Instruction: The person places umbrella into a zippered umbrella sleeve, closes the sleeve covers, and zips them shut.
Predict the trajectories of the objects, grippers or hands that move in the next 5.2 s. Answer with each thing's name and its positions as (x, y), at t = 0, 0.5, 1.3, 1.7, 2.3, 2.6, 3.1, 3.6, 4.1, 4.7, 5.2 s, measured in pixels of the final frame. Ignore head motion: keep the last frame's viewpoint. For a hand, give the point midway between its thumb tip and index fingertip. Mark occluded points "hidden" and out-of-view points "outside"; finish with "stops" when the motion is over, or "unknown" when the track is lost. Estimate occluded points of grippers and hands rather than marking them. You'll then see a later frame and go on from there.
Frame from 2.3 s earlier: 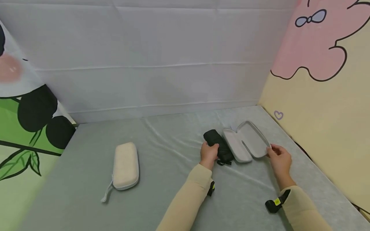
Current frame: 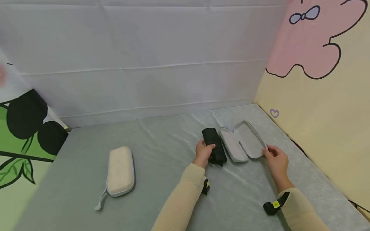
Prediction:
black folded umbrella: (215, 146) (216, 142) (223, 139) (228, 139) (231, 140) (232, 141) (232, 143) stops
left hand: (204, 141) (205, 137) (213, 135) (218, 135) (220, 136) (222, 137) (221, 138) (221, 139) (220, 140) (219, 140) (214, 134)

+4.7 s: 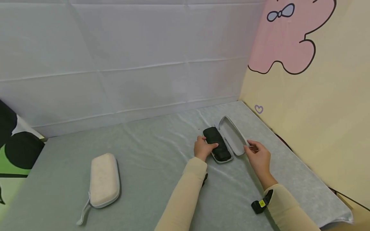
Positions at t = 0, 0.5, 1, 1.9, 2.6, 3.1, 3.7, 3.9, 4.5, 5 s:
mint green zippered umbrella case: (231, 139) (230, 139) (227, 139) (220, 139) (217, 141) (216, 141) (216, 141) (216, 140) (218, 144) (219, 144)
left hand: (206, 141) (200, 134) (200, 136) (199, 137) (200, 137) (201, 140) (208, 142) stops
right hand: (240, 143) (240, 142) (235, 143) (222, 149) (214, 154) (212, 158) (212, 160) (212, 158) (223, 138) (220, 139)

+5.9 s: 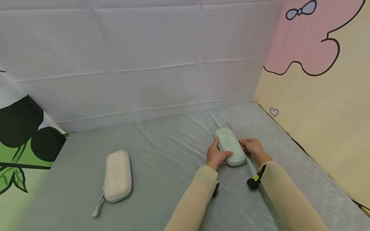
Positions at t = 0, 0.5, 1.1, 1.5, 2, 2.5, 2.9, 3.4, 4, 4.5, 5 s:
right hand: (233, 141) (234, 143) (234, 144) (236, 146) (236, 147) (237, 148) (237, 150) (239, 152) (240, 155) (240, 157) (241, 158)

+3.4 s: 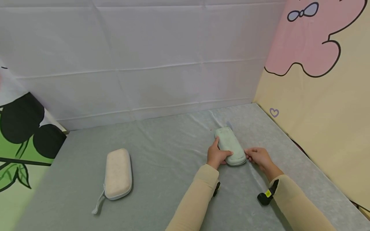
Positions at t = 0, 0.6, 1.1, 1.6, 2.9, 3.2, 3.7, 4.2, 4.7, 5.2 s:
right hand: (238, 152) (240, 154) (240, 156) (240, 158) (242, 161) stops

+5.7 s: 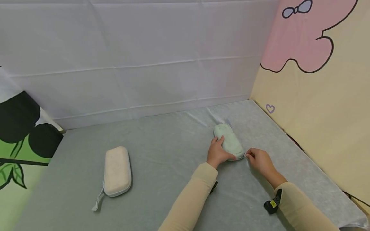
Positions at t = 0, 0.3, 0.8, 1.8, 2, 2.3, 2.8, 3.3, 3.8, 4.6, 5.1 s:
right hand: (241, 155) (241, 156) (241, 157) (240, 159) (240, 159) (239, 160) (238, 161) (236, 162) (235, 162) (232, 163) (231, 164)

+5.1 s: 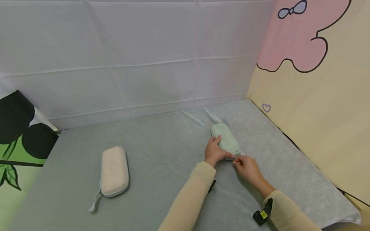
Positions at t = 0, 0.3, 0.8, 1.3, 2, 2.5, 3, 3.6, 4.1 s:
left hand: (221, 144) (221, 144) (221, 144) (219, 142) (219, 142) (216, 149) (219, 157) (220, 163) (221, 161)
right hand: (228, 163) (227, 163) (225, 163) (225, 163) (221, 163) (221, 162) (225, 159) (226, 142) (228, 142)

